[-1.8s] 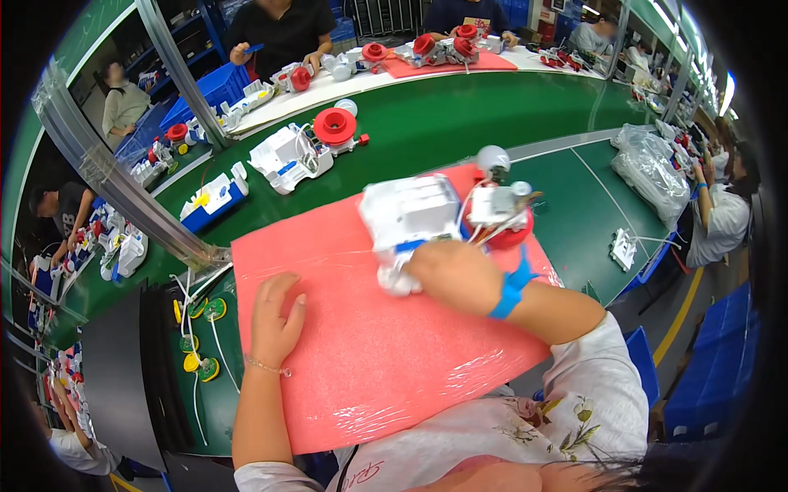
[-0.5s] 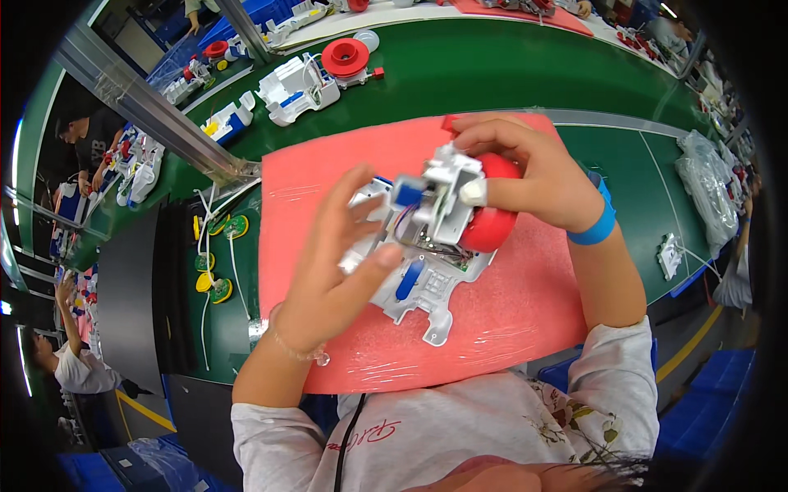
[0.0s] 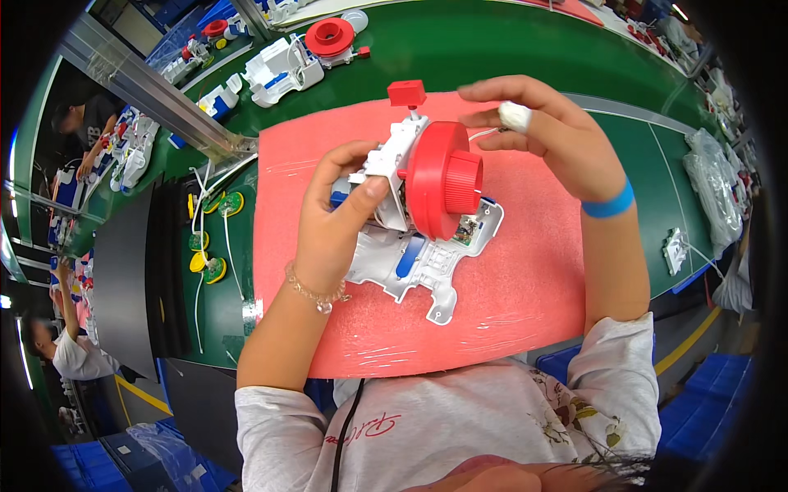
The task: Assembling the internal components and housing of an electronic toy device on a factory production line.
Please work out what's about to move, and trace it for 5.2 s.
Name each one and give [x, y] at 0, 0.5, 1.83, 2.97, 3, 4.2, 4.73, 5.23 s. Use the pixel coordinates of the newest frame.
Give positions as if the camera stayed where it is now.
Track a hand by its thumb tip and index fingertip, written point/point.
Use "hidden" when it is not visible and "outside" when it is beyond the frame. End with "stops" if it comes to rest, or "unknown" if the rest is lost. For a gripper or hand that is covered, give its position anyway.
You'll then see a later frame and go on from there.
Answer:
toy mechanism with red round nozzle: [421, 176] [417, 156] [387, 131] [388, 141] [389, 142] [376, 141] [361, 147] [358, 147]
left hand: [384, 182]/[375, 145] [366, 131]/[352, 103] [383, 145]/[363, 109] [376, 151]/[368, 102] [376, 152]/[369, 102] [366, 149]/[361, 101] [372, 179]/[354, 121] [371, 174]/[355, 115]
right hand: [507, 124]/[477, 103] [450, 170]/[427, 150] [472, 137]/[459, 131] [454, 192]/[452, 181] [455, 192]/[452, 182] [435, 202]/[432, 185] [442, 199]/[445, 190] [440, 202]/[442, 190]

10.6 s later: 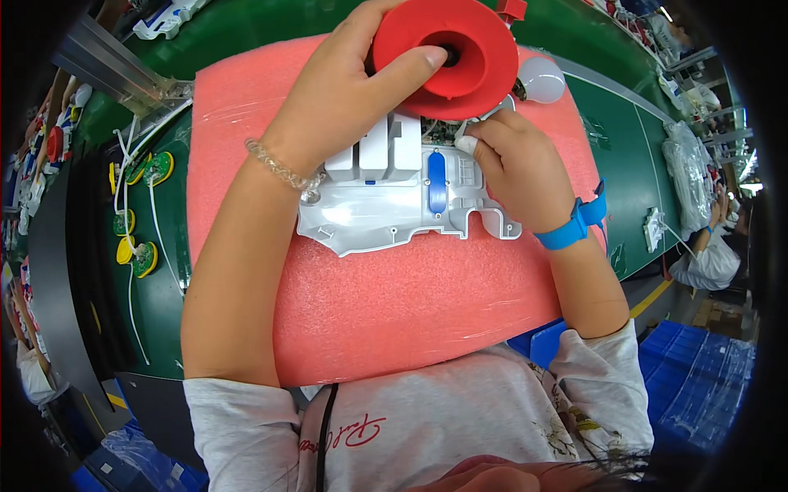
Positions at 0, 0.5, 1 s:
toy mechanism with red round nozzle: [446, 55] [464, 68] [468, 70]
left hand: [450, 55]/[430, 11] [467, 45]/[447, 14] [469, 43]/[447, 15]
right hand: [477, 143]/[471, 135] [495, 161]/[481, 143] [499, 162]/[477, 136]

